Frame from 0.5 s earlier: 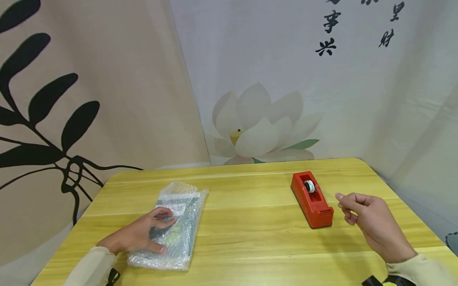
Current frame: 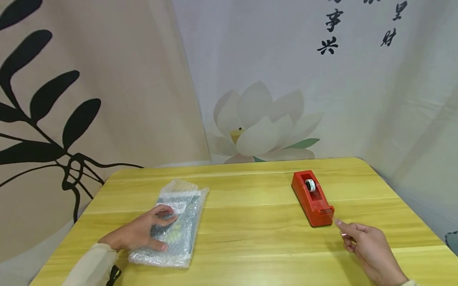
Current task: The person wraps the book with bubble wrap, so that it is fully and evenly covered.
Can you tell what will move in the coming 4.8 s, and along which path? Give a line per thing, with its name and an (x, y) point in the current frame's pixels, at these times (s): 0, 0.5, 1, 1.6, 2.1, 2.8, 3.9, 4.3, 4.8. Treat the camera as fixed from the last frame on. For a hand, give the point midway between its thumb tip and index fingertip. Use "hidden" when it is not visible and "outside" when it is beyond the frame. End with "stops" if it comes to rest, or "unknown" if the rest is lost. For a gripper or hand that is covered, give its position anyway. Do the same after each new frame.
strip of clear adhesive tape: (330, 216) (329, 216) (326, 212) (326, 214) (337, 216) (303, 195) (241, 200) (228, 203) (212, 206)
left hand: (169, 230) (170, 230) (170, 229) (170, 229) (171, 231) (169, 231) (169, 236) (172, 233) (164, 239)
right hand: (334, 226) (332, 228) (329, 223) (330, 221) (338, 223) (304, 198) (237, 207) (224, 210) (209, 213)

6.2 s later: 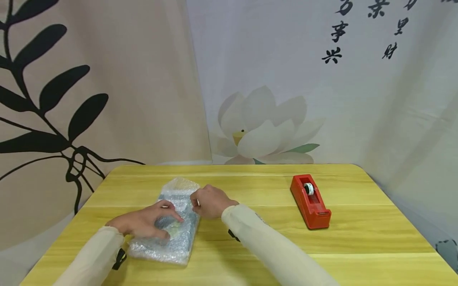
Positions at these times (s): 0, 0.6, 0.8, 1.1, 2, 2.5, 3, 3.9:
strip of clear adhesive tape: (194, 205) (187, 203) (184, 203) (184, 201) (187, 212) (186, 212) (186, 214) (189, 216)
right hand: (192, 210) (184, 209) (180, 208) (177, 203) (182, 214) (182, 216) (184, 218) (189, 221)

